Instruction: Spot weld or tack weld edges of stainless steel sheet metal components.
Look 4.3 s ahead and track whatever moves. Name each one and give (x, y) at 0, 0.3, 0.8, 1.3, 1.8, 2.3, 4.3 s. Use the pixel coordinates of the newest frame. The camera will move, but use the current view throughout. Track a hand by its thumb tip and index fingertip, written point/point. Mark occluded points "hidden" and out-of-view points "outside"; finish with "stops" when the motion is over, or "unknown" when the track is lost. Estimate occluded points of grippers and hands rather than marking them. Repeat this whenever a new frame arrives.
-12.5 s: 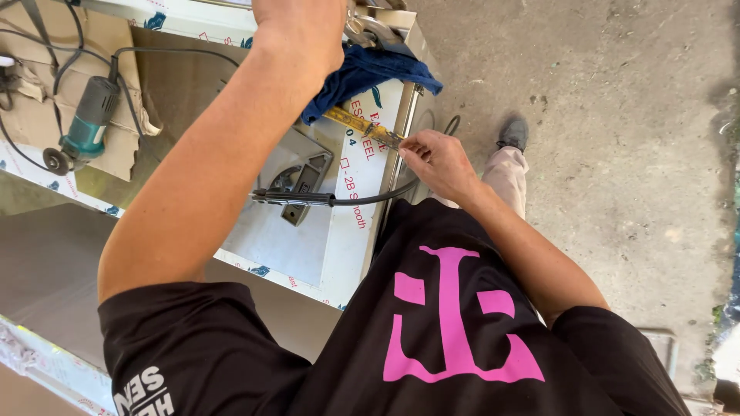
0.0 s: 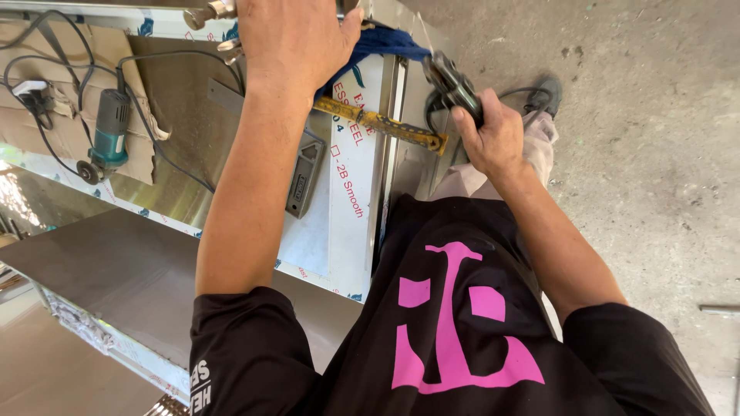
silver locking pliers: hidden (232, 19) (252, 2) hidden hidden hidden (248, 35)
black welding electrode holder: (453, 88) (461, 146) (328, 210) (351, 202) stops
blue cloth: (376, 46) (376, 46) (376, 46) (376, 46) (355, 52) (359, 46) (332, 66)
right hand: (453, 111)/(475, 109) (458, 161)/(473, 144) (347, 213)/(344, 210) (393, 80)/(405, 53) (372, 30)/(378, 21) (369, 30)/(373, 22) outside

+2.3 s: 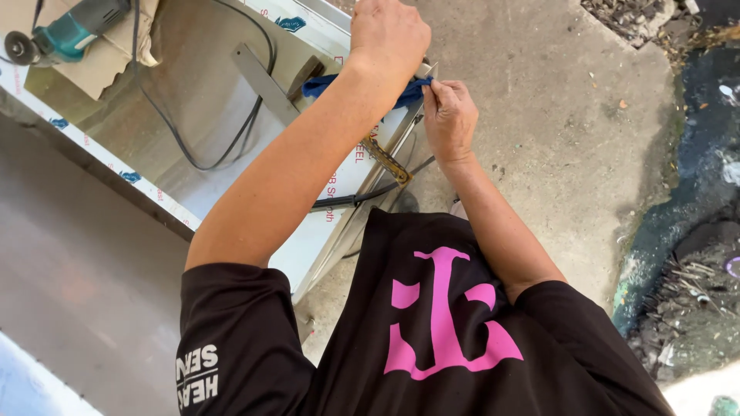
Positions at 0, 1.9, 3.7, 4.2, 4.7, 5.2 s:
blue cloth: (409, 92) (341, 97) stops
yellow-handled hammer: (377, 153) (377, 153) (377, 153) (377, 153) (377, 153) (310, 110)
left hand: (398, 44)/(401, 42) (368, 38)/(364, 45) (473, 125)/(468, 128) (496, 122)/(489, 125) (404, 125)/(377, 142) (340, 115)/(320, 114)
right hand: (425, 87)/(432, 84) (396, 14)/(387, 16) outside unknown

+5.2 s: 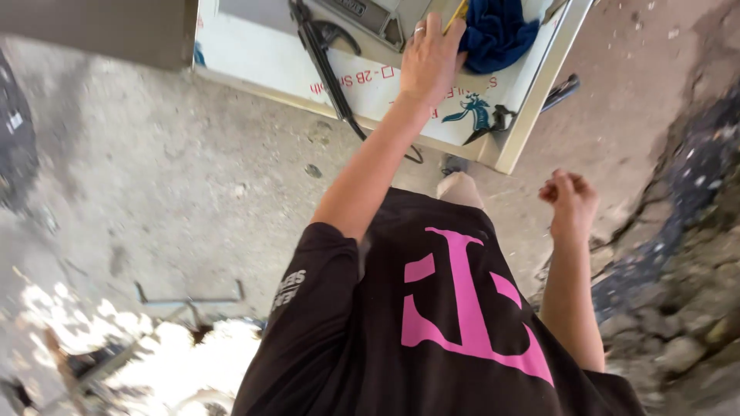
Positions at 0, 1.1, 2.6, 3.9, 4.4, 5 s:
yellow-handled hammer: (459, 14) (455, 116) (455, 116) (427, 96) (458, 203) (467, 211)
steel try square: (376, 17) (446, 58) (488, 119) (199, 37) (202, 57) (202, 62)
left hand: (457, 55)/(455, 28) (427, 87)/(433, 52) (456, 143)/(459, 135) (310, 89)/(306, 76) (289, 104)/(281, 95) (278, 104)/(271, 91)
right hand: (562, 172)/(558, 174) (426, 218)/(430, 217) (435, 251)/(439, 250) (400, 133)/(419, 121) (428, 229)/(450, 220) (426, 231)/(448, 223)

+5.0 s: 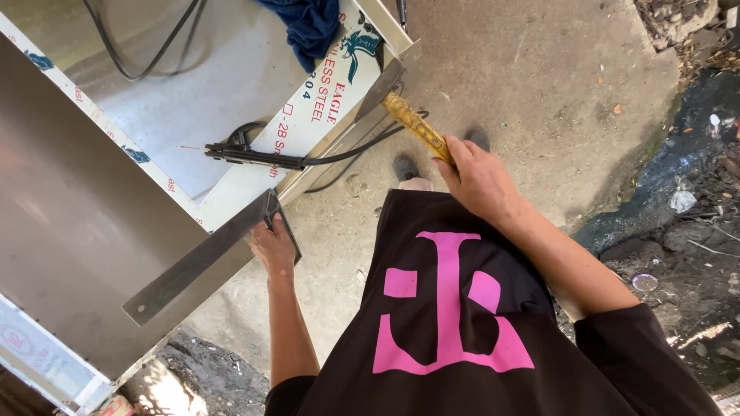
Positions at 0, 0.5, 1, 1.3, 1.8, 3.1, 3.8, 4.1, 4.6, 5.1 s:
yellow-handled hammer: (416, 125) (412, 132) (493, 144) (519, 155) (516, 155) (404, 144) (438, 156) (495, 146) (502, 157) (493, 153)
steel try square: (214, 247) (214, 249) (308, 107) (352, 39) (359, 61) (259, 42) (269, 45) (353, 53) (354, 52) (363, 65)
left hand: (276, 215)/(266, 213) (276, 218)/(269, 219) (369, 123)/(362, 127) (376, 97)/(374, 98) (378, 96)/(376, 90) (323, 89)/(314, 82) (332, 92)/(326, 86) (376, 102)/(372, 103) (376, 97)/(372, 97) (377, 96)/(374, 94)
right hand: (431, 170)/(437, 144) (434, 168)/(441, 142) (502, 182)/(514, 173) (522, 195)/(534, 188) (519, 193)/(528, 181) (436, 175)/(442, 150) (460, 185)/(466, 161) (503, 184)/(514, 167) (508, 194)/(517, 176) (501, 191)/(511, 172)

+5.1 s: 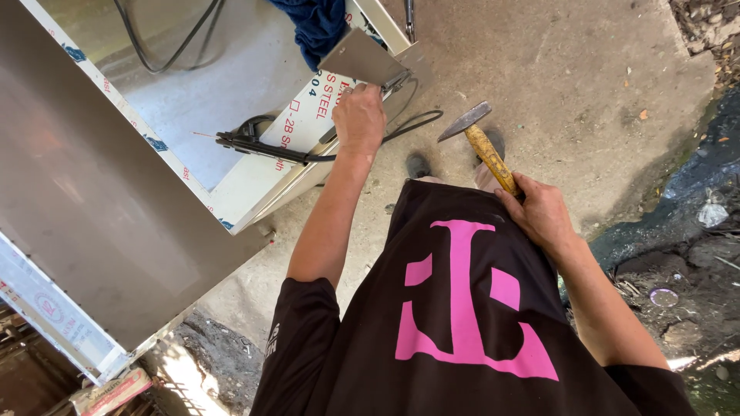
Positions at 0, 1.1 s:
yellow-handled hammer: (488, 155) (393, 145)
steel try square: (365, 62) (278, 34)
left hand: (379, 94)/(376, 92) (331, 80)/(323, 75)
right hand: (498, 193)/(510, 174) (423, 175)/(431, 151)

